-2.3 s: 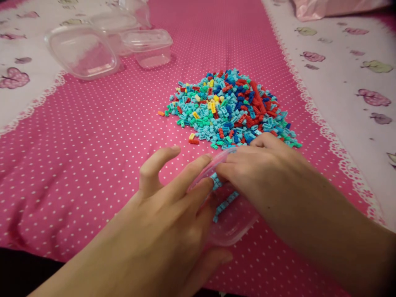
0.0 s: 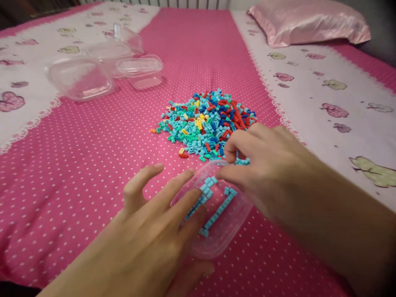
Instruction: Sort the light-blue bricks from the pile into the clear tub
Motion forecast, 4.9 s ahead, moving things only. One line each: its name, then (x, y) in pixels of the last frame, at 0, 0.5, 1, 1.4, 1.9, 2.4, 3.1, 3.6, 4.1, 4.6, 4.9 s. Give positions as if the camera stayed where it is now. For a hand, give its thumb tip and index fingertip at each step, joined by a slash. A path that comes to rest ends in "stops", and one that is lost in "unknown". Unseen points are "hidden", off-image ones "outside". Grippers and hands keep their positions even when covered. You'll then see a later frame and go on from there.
left hand: (216, 254)/(222, 214) (217, 254)/(215, 217) (218, 258)/(219, 213) (222, 265)/(225, 204) (221, 253)/(222, 204) (222, 265)/(218, 206) (214, 261)/(212, 209) (212, 260)/(212, 209) (216, 254)/(222, 198) (214, 255)/(220, 198) (216, 255)/(222, 195)
right hand: (230, 168)/(229, 179) (218, 174)/(215, 178) (213, 179)/(210, 175) (207, 178)/(212, 178) (207, 173)/(211, 179) (211, 171)/(212, 181) (212, 191)/(219, 195) (211, 180)/(218, 188) (211, 178)/(213, 180) (211, 178)/(214, 185) (207, 186)/(214, 190)

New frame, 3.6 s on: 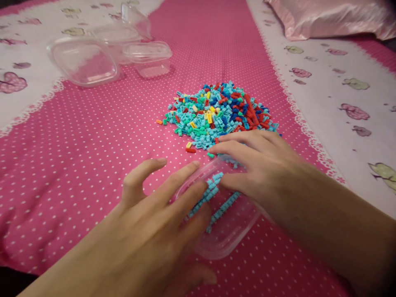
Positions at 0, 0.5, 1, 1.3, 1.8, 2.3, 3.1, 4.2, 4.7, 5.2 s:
left hand: (220, 262)/(220, 208) (223, 256)/(232, 197) (221, 257)/(231, 196) (224, 258)/(233, 193) (220, 253)/(237, 200) (220, 251)/(235, 199) (204, 248)/(227, 203) (202, 254)/(224, 205) (203, 255)/(226, 203) (203, 251)/(223, 203)
right hand: (220, 177)/(226, 186) (219, 174)/(221, 177) (220, 175)/(222, 182) (214, 183)/(222, 187) (220, 180)/(224, 183) (222, 175)/(222, 184) (223, 178)/(226, 188) (233, 168)/(222, 174) (228, 177)/(224, 179) (228, 178)/(221, 177)

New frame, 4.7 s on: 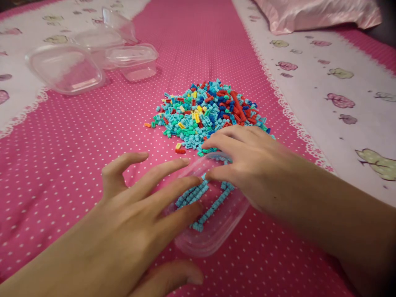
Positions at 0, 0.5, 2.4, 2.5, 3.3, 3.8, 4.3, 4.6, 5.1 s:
clear plastic tub with light-blue bricks: (207, 203) (207, 204) (196, 203) (199, 202) (204, 203) (205, 202) (206, 203) (199, 208) (195, 209)
left hand: (193, 256)/(214, 203) (193, 252)/(212, 203) (169, 209)/(175, 213) (168, 210)/(175, 214) (166, 208)/(179, 211) (166, 207)/(177, 211) (168, 214)/(177, 213) (169, 212)/(172, 214) (173, 215)/(169, 214)
right hand: (218, 176)/(214, 178) (218, 177)/(212, 177) (258, 138)/(248, 139) (251, 142)/(243, 143) (246, 142)/(242, 146) (245, 144)/(239, 148) (232, 147)/(221, 156) (206, 203)/(188, 208) (211, 209)/(188, 213)

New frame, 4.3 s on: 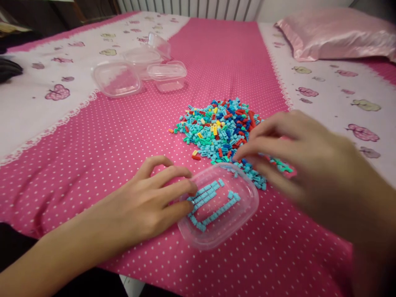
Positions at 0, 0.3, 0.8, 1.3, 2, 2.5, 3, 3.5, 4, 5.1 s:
clear plastic tub with light-blue bricks: (217, 205) (210, 206) (207, 207) (208, 206) (207, 208) (208, 206) (213, 204) (211, 201) (212, 201) (218, 208)
left hand: (185, 206)/(190, 208) (187, 204)/(185, 208) (188, 209)/(184, 207) (189, 205)/(183, 207) (188, 208)/(186, 209) (189, 206)/(189, 206) (191, 212)/(200, 203) (204, 252)/(215, 206) (207, 273)/(211, 216) (225, 262)/(207, 208)
right hand: (247, 159)/(236, 166) (218, 204)/(201, 205) (220, 211)/(199, 211) (218, 207)/(200, 206) (217, 213)/(208, 217) (221, 209)/(204, 211) (246, 172)/(223, 184) (263, 150)/(253, 151) (247, 164)/(247, 172) (225, 181)/(225, 192)

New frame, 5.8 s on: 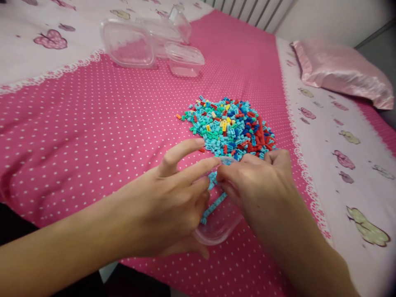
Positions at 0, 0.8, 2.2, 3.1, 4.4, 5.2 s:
left hand: (212, 221)/(202, 198) (212, 219)/(203, 197) (199, 221)/(209, 194) (196, 216)/(211, 195) (202, 220)/(214, 197) (200, 221)/(213, 197)
right hand: (223, 176)/(222, 189) (222, 175)/(218, 186) (218, 176)/(214, 183) (227, 168)/(212, 170) (223, 169)/(218, 180) (227, 168)/(214, 175)

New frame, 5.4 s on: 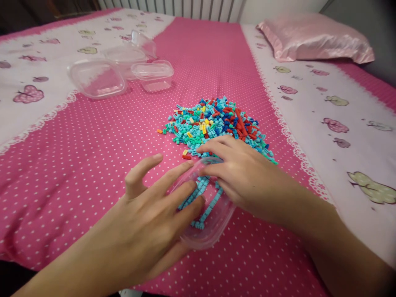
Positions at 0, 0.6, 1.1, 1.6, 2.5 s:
clear plastic tub with light-blue bricks: (204, 203) (204, 202) (204, 202) (205, 200) (197, 198)
left hand: (198, 234)/(206, 202) (201, 234)/(205, 203) (201, 232)/(206, 202) (179, 248)/(193, 191) (176, 224)/(195, 208)
right hand: (210, 172)/(199, 174) (210, 176)/(197, 174) (209, 174)/(199, 174) (231, 152)/(220, 158) (273, 135)/(254, 140)

